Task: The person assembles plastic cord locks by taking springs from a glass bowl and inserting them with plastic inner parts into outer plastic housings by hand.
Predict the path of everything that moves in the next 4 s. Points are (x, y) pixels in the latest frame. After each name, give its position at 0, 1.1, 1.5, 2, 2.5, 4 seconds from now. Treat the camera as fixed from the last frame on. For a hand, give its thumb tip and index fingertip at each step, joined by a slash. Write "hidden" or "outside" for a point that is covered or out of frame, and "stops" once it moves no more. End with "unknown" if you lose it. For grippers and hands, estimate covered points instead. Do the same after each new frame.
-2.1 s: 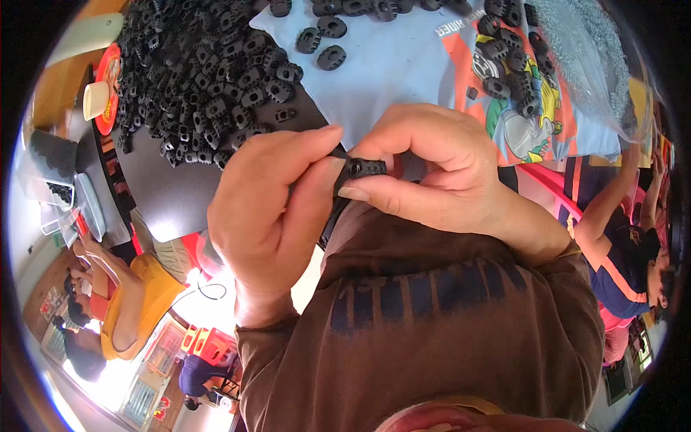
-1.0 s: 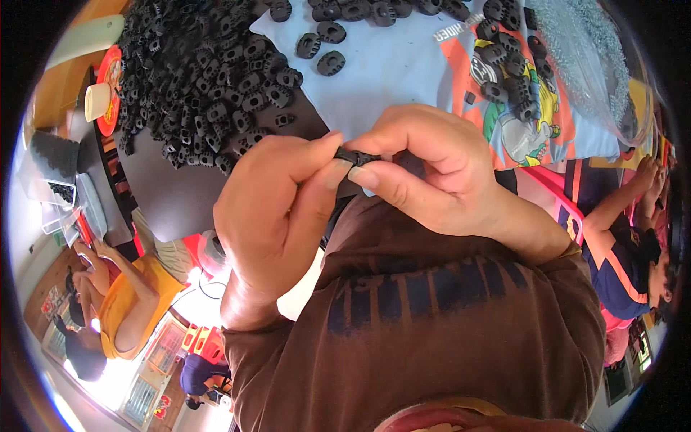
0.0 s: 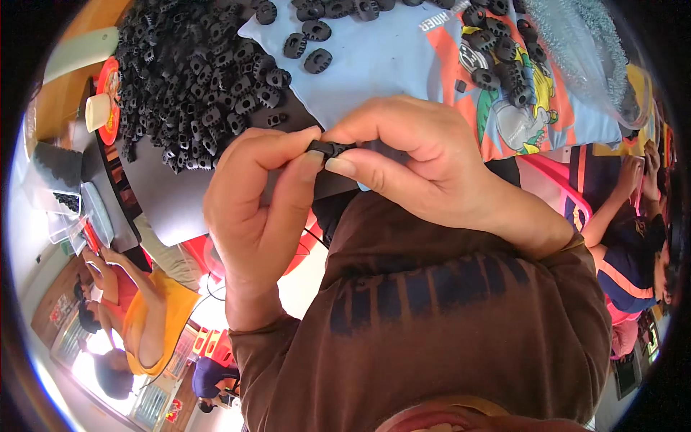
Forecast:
black oval cord lock: (336, 149) (341, 146) (339, 163) (580, 25) stops
left hand: (308, 157)/(308, 135) (346, 153)/(331, 123) (358, 182)/(324, 136) outside outside (345, 367)/(347, 349)
right hand: (342, 164)/(345, 146) (352, 152)/(347, 149) (373, 191)/(360, 166) unknown

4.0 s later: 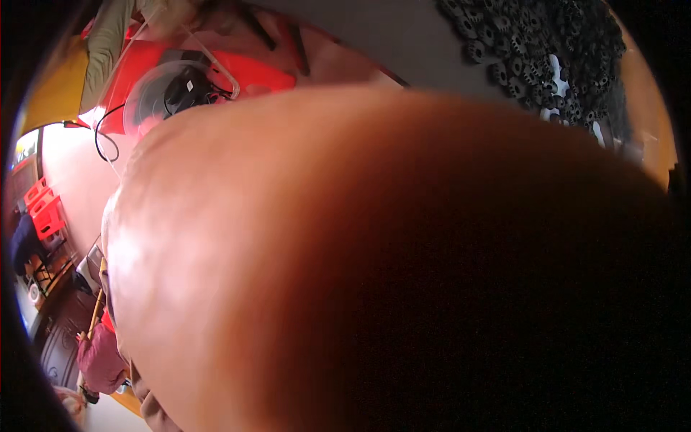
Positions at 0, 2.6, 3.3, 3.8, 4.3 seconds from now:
right hand: (431, 260)/(430, 234) (600, 342)/(609, 328) (529, 210)/(551, 195) (543, 151)/(566, 126) (535, 148)/(554, 135)

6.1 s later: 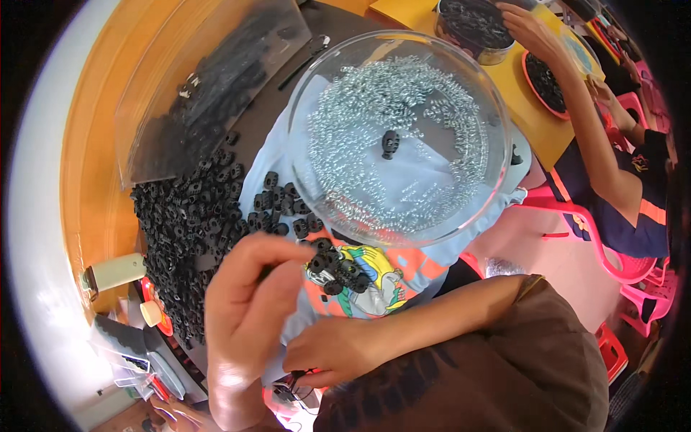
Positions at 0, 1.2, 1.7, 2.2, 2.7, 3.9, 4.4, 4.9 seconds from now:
black oval cord lock: (390, 143) (395, 139) (390, 148) (367, 137) hidden hidden hidden hidden
left hand: (285, 268)/(299, 259) (377, 165)/(382, 133) (379, 172)/(376, 155) (339, 157)/(340, 148) (128, 114)/(137, 121) (215, 227)/(232, 214) (279, 276)/(271, 255) (288, 269)/(279, 248)
right hand: (305, 384)/(295, 368) (317, 391)/(312, 379) (320, 392)/(317, 379) (324, 389)/(320, 375) (322, 386)/(320, 375) (318, 389)/(315, 376) (319, 383)/(306, 373) (319, 384)/(305, 371)

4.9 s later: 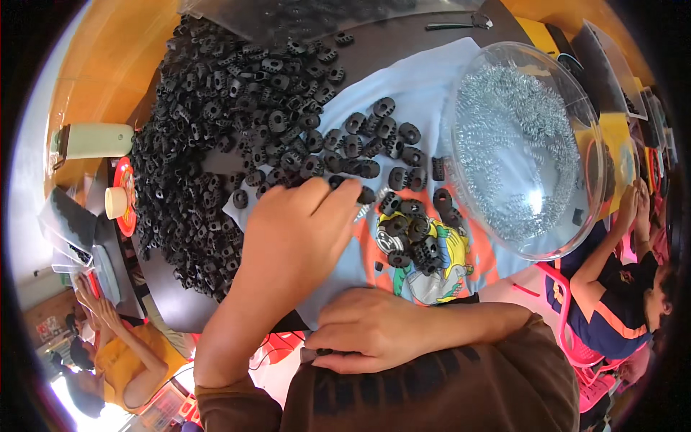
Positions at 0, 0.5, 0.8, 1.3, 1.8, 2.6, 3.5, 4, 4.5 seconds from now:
black oval cord lock housing: (310, 353) hidden hidden hidden hidden hidden hidden hidden (335, 313)
left hand: (345, 214)/(348, 186) (350, 251)/(355, 229) (245, 210)/(241, 197) (223, 180)/(222, 160) (231, 171)/(230, 145) (241, 153)/(243, 130) (237, 147)/(237, 132) (238, 157)/(232, 146) (298, 301)/(297, 288)
right hand: (325, 361)/(314, 343) (325, 360)/(317, 344) (327, 356)/(313, 341) (332, 361)/(315, 344) (334, 364)/(319, 344) (332, 361)/(319, 342) (333, 359)/(311, 338) (332, 359)/(315, 338) (332, 329)/(320, 310)

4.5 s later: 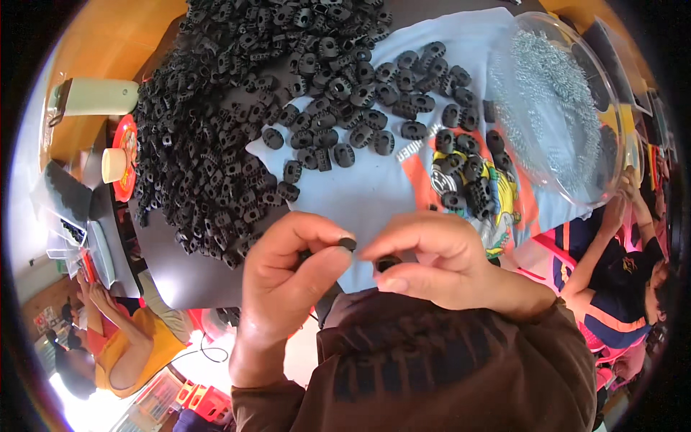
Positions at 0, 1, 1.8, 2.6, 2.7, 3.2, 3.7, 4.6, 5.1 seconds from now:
black oval cord lock housing: (387, 264) (381, 266) (387, 265) (382, 285) (384, 285) (375, 289) (377, 299) (385, 288) (386, 290)
small black plastic plunger: (347, 244) (347, 255) (311, 247) (357, 203) stops
left hand: (339, 252)/(339, 234) (329, 255)/(336, 236) (285, 244)/(305, 233) (335, 226)/(342, 188) (320, 230)/(320, 192) (299, 222)/(305, 200) (305, 193)/(308, 169) (236, 225)/(217, 199) (258, 214)/(231, 167)
right hand: (382, 283)/(368, 260) (374, 287)/(364, 263) (376, 284)/(386, 239) (367, 310)/(377, 277) (368, 311)/(378, 279) (365, 314)/(368, 285) (367, 316)/(369, 289) (372, 308)/(371, 281) (370, 310)/(371, 283)

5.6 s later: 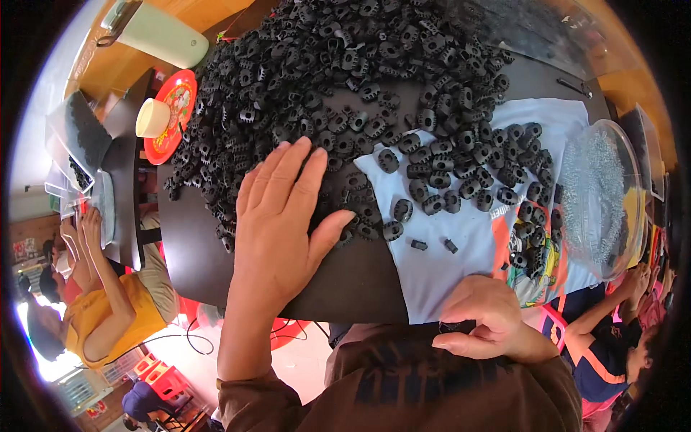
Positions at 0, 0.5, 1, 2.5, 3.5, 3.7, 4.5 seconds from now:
black oval cord lock housing: (452, 327) (451, 328) (450, 330) (457, 318) (461, 318) (456, 321) (465, 311)
small black plastic plunger: hidden hidden (334, 186) (419, 301) hidden hidden (414, 261)
left hand: (339, 213)/(317, 162) (306, 176)/(307, 153) (327, 197)/(330, 182) (409, 307)/(434, 287) (357, 246)/(377, 228) (373, 233)/(390, 218) (413, 260)/(435, 242)
right hand: (431, 343)/(444, 319) (429, 341)/(442, 317) (429, 348)/(446, 323) (444, 341)/(457, 313) (448, 341)/(457, 316) (442, 344)/(453, 318) (449, 339)/(459, 312)

